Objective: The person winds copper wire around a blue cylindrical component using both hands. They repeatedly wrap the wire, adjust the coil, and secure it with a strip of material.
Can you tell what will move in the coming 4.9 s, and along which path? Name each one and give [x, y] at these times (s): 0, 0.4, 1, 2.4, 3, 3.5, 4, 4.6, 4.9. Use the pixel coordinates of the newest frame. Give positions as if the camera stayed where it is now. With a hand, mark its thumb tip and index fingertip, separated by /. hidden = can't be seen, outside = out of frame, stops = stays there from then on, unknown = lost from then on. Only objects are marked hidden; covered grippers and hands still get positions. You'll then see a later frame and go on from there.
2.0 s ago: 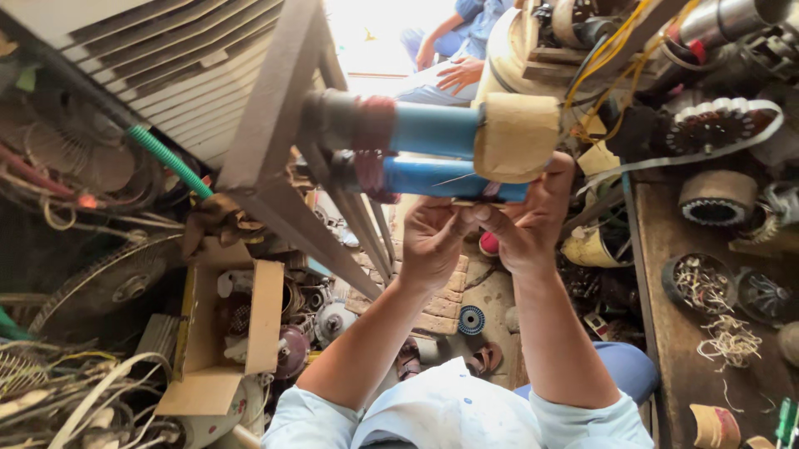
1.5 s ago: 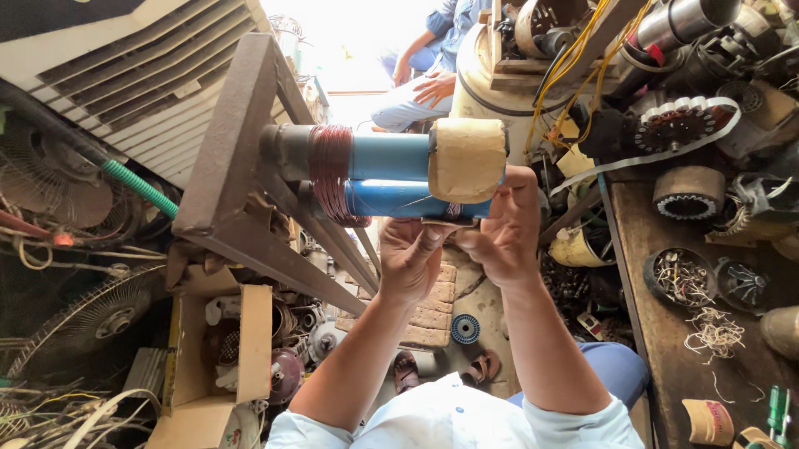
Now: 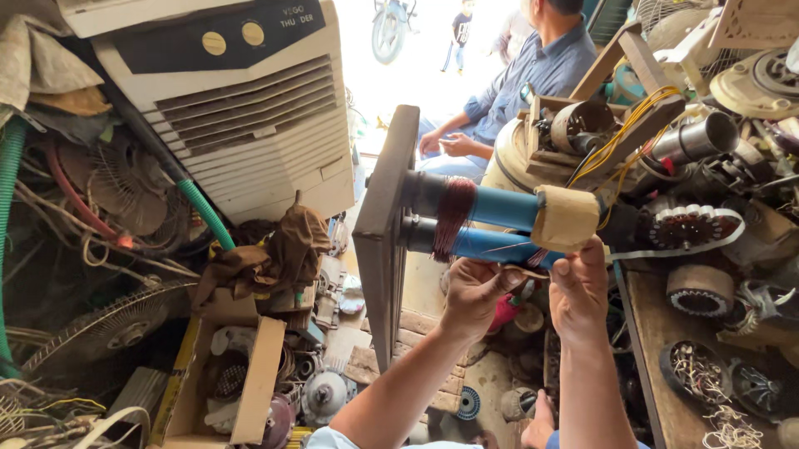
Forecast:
left hand: [516, 273]/[517, 261] [518, 277]/[518, 258] [514, 277]/[512, 252] [527, 281]/[529, 245] [525, 283]/[527, 249] [524, 283]/[521, 252] [523, 283]/[523, 248] [529, 282]/[530, 246] [526, 285]/[530, 245]
right hand: [560, 264]/[569, 237] [564, 267]/[571, 238] [561, 266]/[567, 240] [575, 270]/[585, 214] [574, 277]/[583, 223] [570, 273]/[577, 231] [572, 272]/[579, 236] [575, 273]/[581, 242] [575, 275]/[586, 226]

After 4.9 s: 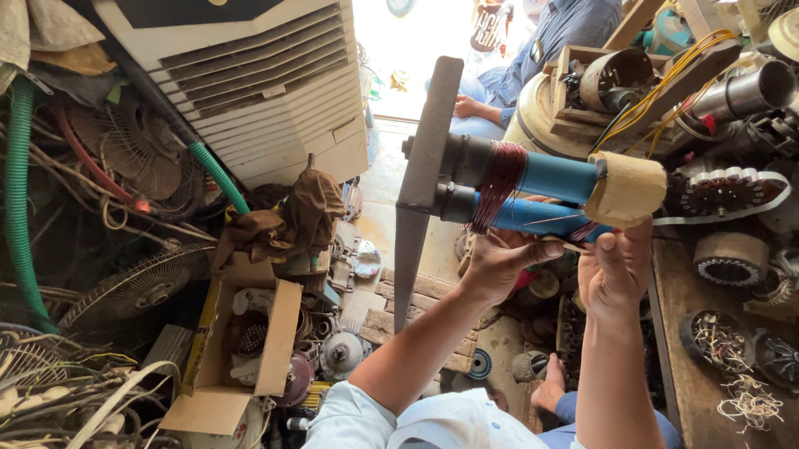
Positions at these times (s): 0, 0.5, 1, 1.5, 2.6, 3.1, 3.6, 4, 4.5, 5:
left hand: [557, 250]/[561, 209] [556, 251]/[560, 211] [556, 251]/[558, 211] [556, 250]/[556, 208] [554, 250]/[550, 205] [553, 251]/[548, 213] [548, 254]/[534, 210] [550, 254]/[544, 218] stops
right hand: [610, 241]/[623, 189] [609, 240]/[619, 196] [608, 239]/[616, 205] [607, 240]/[614, 216] [601, 239]/[610, 212] [569, 199]/[548, 189] [536, 243]/[519, 224] [562, 229]/[556, 219] [569, 242]/[565, 225] [522, 345]/[517, 342]

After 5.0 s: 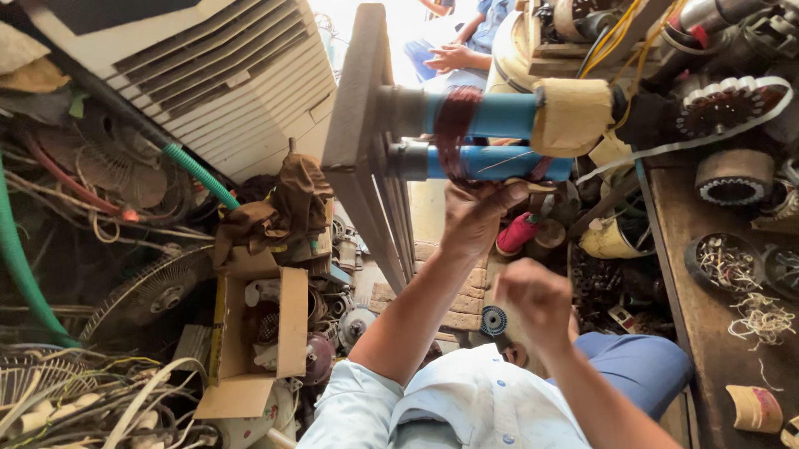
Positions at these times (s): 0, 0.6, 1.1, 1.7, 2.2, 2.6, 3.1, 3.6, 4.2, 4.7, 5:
thin copper wire: [539, 171] [529, 168] [568, 125] [563, 123] [563, 137] [555, 128] [573, 136] [564, 131] [571, 116] [560, 140] [556, 150]
small flat tan strip: [537, 187] [542, 184] [541, 183] [535, 184] [541, 186] [539, 186] [545, 188] [539, 184] [544, 180] [531, 194] [518, 207]
left hand: [518, 193]/[509, 153] [525, 191]/[517, 148] [523, 189]/[516, 154] [519, 189]/[508, 144] [523, 192]/[510, 156] [523, 192]/[513, 158] [523, 193]/[515, 161] [521, 191]/[511, 153] [525, 186]/[510, 151] [595, 162]/[593, 86] [563, 164]/[571, 93]
right hand: [508, 288]/[502, 286] [632, 87]/[635, 99] [609, 43]/[616, 36] [561, 49]/[558, 59] [509, 265]/[502, 273] [671, 105]/[655, 119] [521, 285]/[528, 292] [534, 126]/[537, 111] [616, 17]/[618, 53] [550, 137]/[533, 105] [517, 187]/[521, 140]

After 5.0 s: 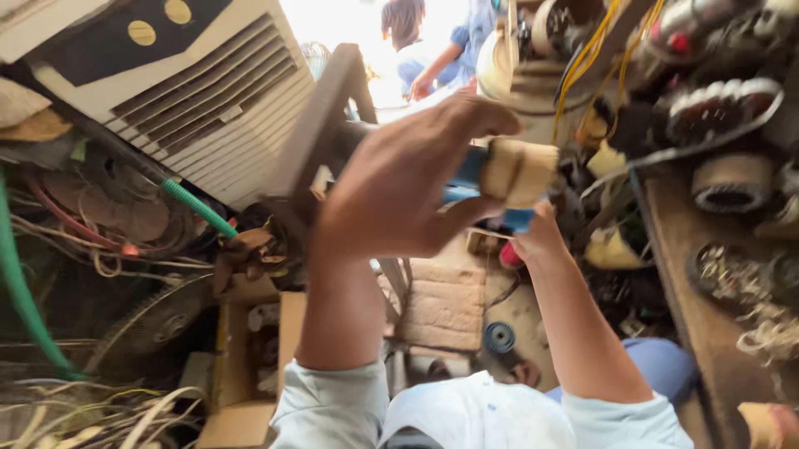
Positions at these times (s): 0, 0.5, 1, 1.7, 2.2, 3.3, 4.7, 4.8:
thin copper wire: [513, 178] [349, 174] [418, 200] [461, 187] [475, 189] [462, 138] [537, 103] [544, 101]
left hand: [501, 200]/[498, 135] [415, 201]/[395, 132] [428, 215]/[431, 159] [432, 203]/[435, 157] [439, 207]/[443, 158] [426, 145]/[446, 75] [463, 126]/[472, 76] unknown
right hand: [489, 211]/[491, 165] [442, 186]/[435, 198] [464, 176]/[457, 184] [460, 198]/[454, 183] [468, 202]/[467, 170] [467, 274]/[469, 294] [474, 195]/[467, 212] [476, 201]/[471, 219]

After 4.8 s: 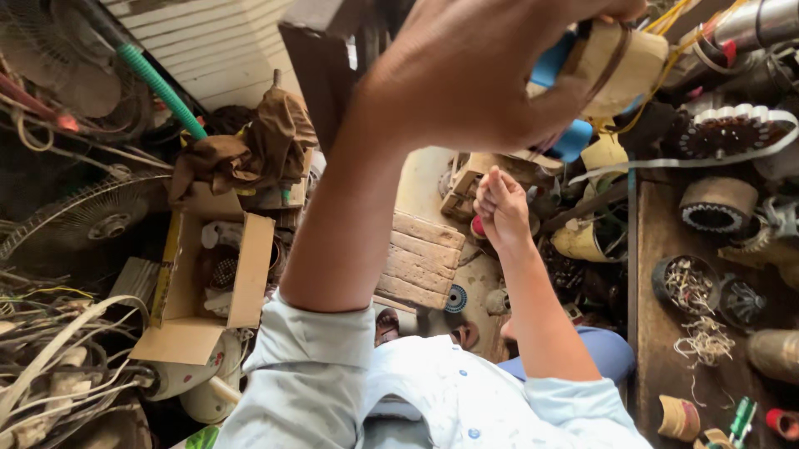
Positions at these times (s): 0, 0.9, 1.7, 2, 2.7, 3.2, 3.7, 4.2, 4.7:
thin copper wire: [607, 72] [548, 81] [569, 99] [543, 117] [538, 125] [541, 127] [534, 133] [547, 126] [562, 107]
right hand: [497, 164]/[485, 182] [700, 223]/[598, 151] outside/[739, 234] [784, 326]/[694, 229] [528, 152]/[518, 126] [529, 146]/[524, 111] [520, 152]/[517, 119] [523, 142]/[516, 110] [529, 139]/[516, 113]

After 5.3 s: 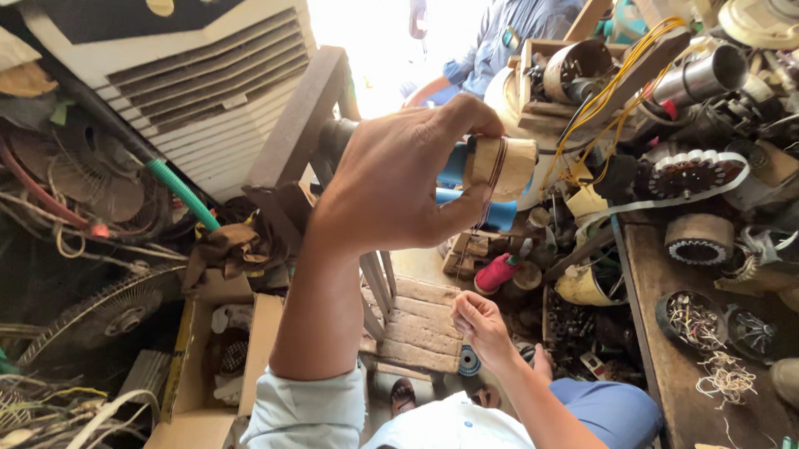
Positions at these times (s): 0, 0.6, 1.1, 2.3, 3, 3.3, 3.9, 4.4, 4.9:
thin copper wire: [496, 175] [499, 165] [506, 159] [497, 186] [486, 190] stops
left hand: [483, 183]/[488, 128] [492, 169]/[514, 114] [500, 169]/[523, 123] [504, 205]/[532, 142] [493, 205]/[521, 145] [492, 209]/[520, 146] [490, 210]/[520, 149] [490, 210]/[516, 147] [492, 203]/[517, 144]
right hand: [462, 298]/[456, 312] [461, 305]/[456, 314] [464, 374]/[473, 375] [447, 379]/[453, 377] [441, 375]/[446, 373] stops

